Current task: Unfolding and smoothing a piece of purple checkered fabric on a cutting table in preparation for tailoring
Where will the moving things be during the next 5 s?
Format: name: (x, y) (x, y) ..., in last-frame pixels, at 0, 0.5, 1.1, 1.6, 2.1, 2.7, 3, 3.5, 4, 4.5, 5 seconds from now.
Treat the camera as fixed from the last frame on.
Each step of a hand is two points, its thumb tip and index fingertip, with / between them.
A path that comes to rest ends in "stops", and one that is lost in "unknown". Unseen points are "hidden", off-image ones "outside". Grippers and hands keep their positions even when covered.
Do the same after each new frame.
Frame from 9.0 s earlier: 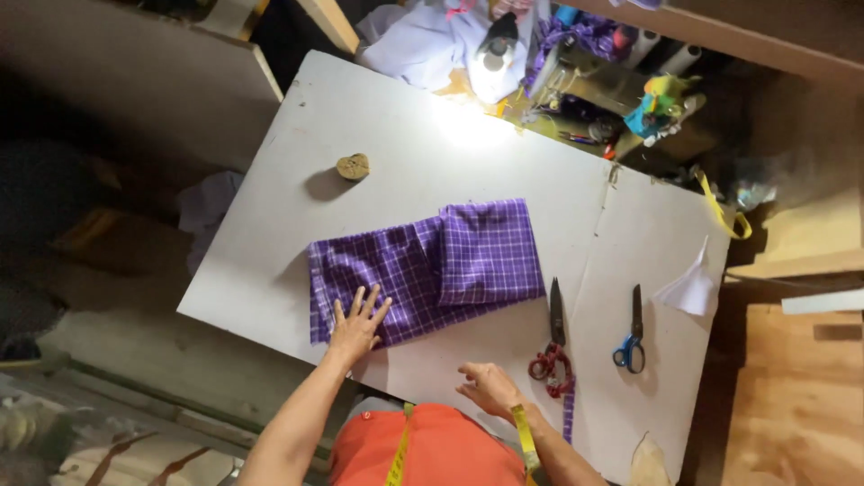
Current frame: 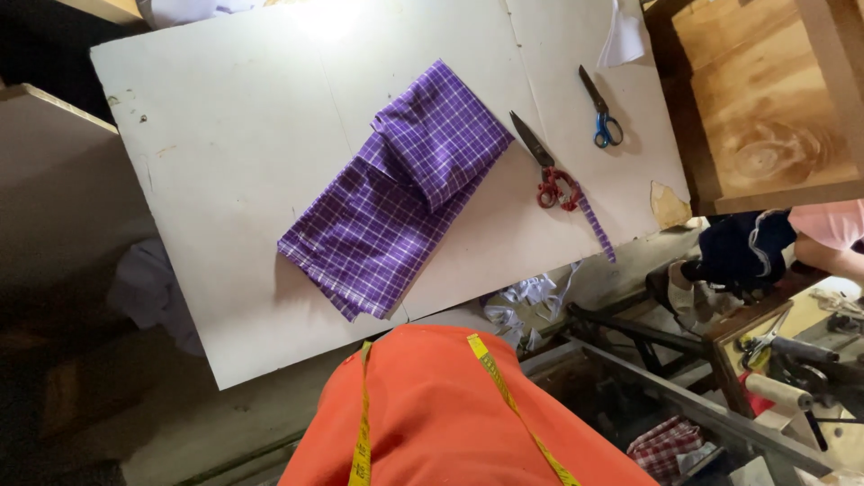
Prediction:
purple checkered fabric: (394, 196) (394, 196) (394, 196) (390, 192) (388, 195) (424, 173) (446, 190) (371, 221) (378, 223) (388, 221) (392, 214)
red-handled scissors: (547, 166) (547, 166) (547, 166) (547, 166) (548, 150) (587, 117) stops
narrow purple fabric strip: (595, 225) (595, 225) (595, 225) (596, 269) hidden hidden hidden hidden hidden hidden hidden
right hand: (486, 338)/(500, 347) (490, 374)/(496, 379) (654, 234)/(654, 233) (611, 276)/(618, 275) (548, 190)/(552, 155) (567, 103)/(565, 95) (618, 119)/(625, 101) (541, 194)/(538, 173) (493, 146)/(504, 130) (546, 166)/(543, 159) (561, 232)/(562, 237)

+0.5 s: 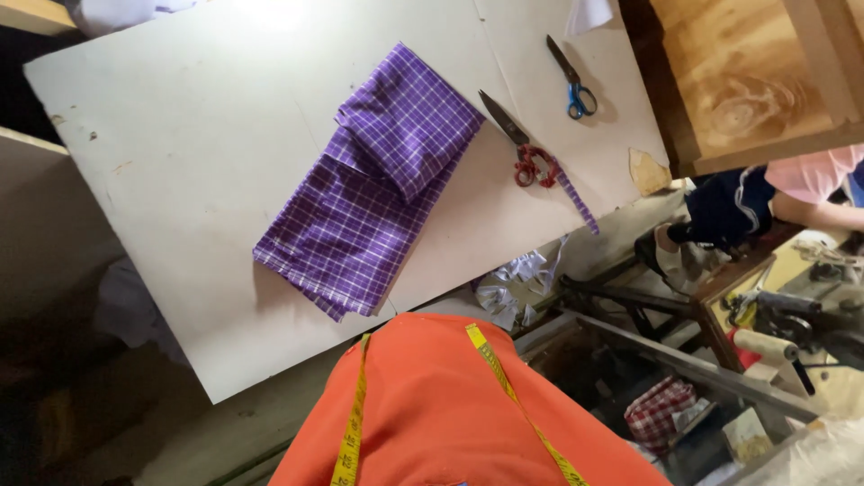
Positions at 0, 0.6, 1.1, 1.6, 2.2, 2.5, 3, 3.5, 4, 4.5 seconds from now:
purple checkered fabric: (369, 186) (369, 186) (368, 183) (367, 186) (400, 160) (425, 175) (351, 214) (360, 215) (368, 213) (371, 205)
red-handled scissors: (524, 144) (524, 144) (524, 144) (525, 125) (561, 87) stops
narrow purple fabric strip: (576, 200) (576, 200) (583, 242) hidden hidden hidden hidden hidden hidden hidden
right hand: (486, 355)/(493, 359) (636, 203)/(635, 203) (598, 247)/(605, 246) (527, 167)/(528, 130) (539, 75)/(536, 66) (593, 87)/(598, 66) (520, 171)/(515, 151) (466, 127)/(476, 108) (521, 143)/(517, 137) (542, 209)/(544, 215)

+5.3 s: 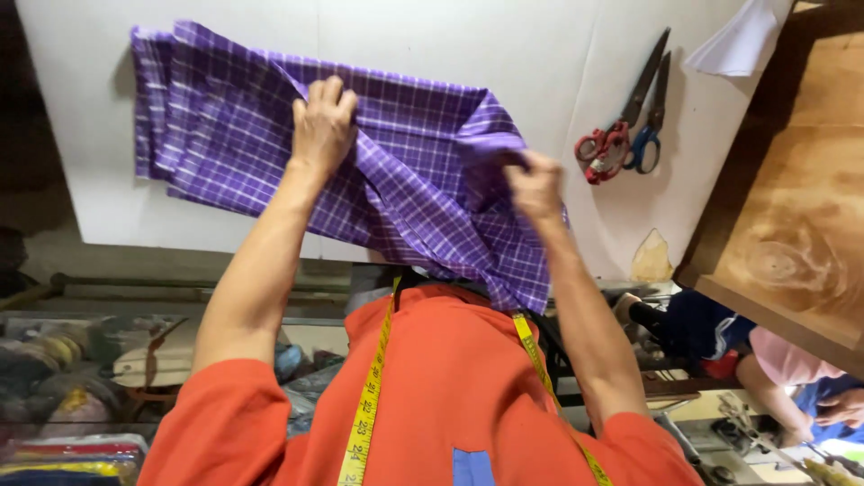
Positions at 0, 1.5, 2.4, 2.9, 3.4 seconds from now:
purple checkered fabric: (358, 159) (302, 70) (320, 94) (326, 79) (347, 98)
left hand: (340, 117)/(344, 107) (185, 194)/(193, 190) (348, 190)/(348, 169) (457, 172)/(465, 177) (395, 57)/(400, 70)
right hand: (503, 168)/(509, 150) (511, 253)/(522, 220) (432, 230)/(442, 215) (434, 252)/(426, 244) (432, 267)/(434, 261)

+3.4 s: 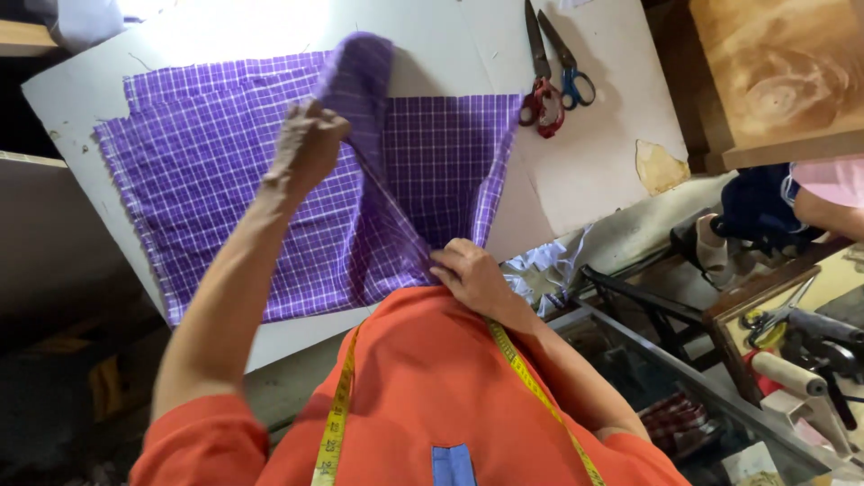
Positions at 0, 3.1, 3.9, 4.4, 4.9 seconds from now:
purple checkered fabric: (311, 182) hidden hidden (344, 154) (349, 162)

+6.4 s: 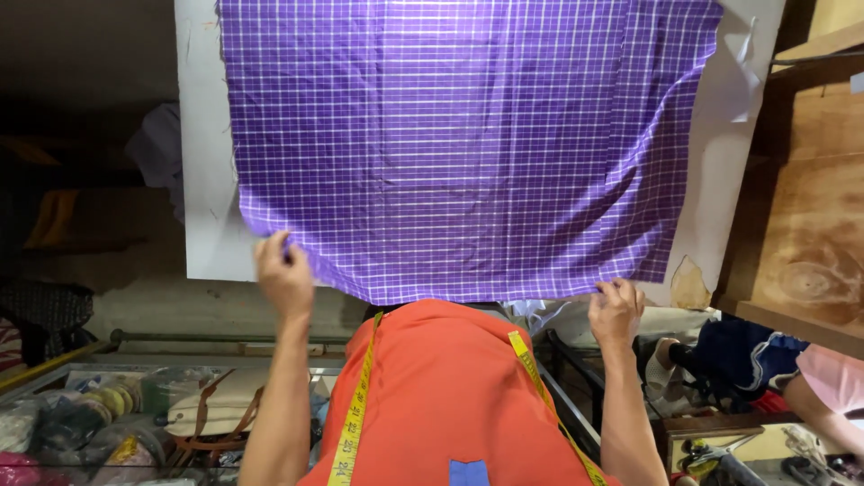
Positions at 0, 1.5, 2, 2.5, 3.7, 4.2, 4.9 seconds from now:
purple checkered fabric: (459, 146) (534, 153) (479, 156) (435, 155) (405, 138) (336, 147) (483, 140)
left hand: (295, 248)/(291, 235) (420, 220)/(448, 191) (266, 236)/(277, 225) (193, 290)/(198, 282) (245, 337)/(247, 328) (311, 378)/(318, 375) (565, 297)/(579, 284)
right hand: (596, 294)/(595, 288) (454, 243)/(426, 223) (499, 291)/(486, 268) (589, 278)/(580, 267) (571, 132)/(560, 127) (377, 47)/(367, 29) (664, 96)/(688, 63)

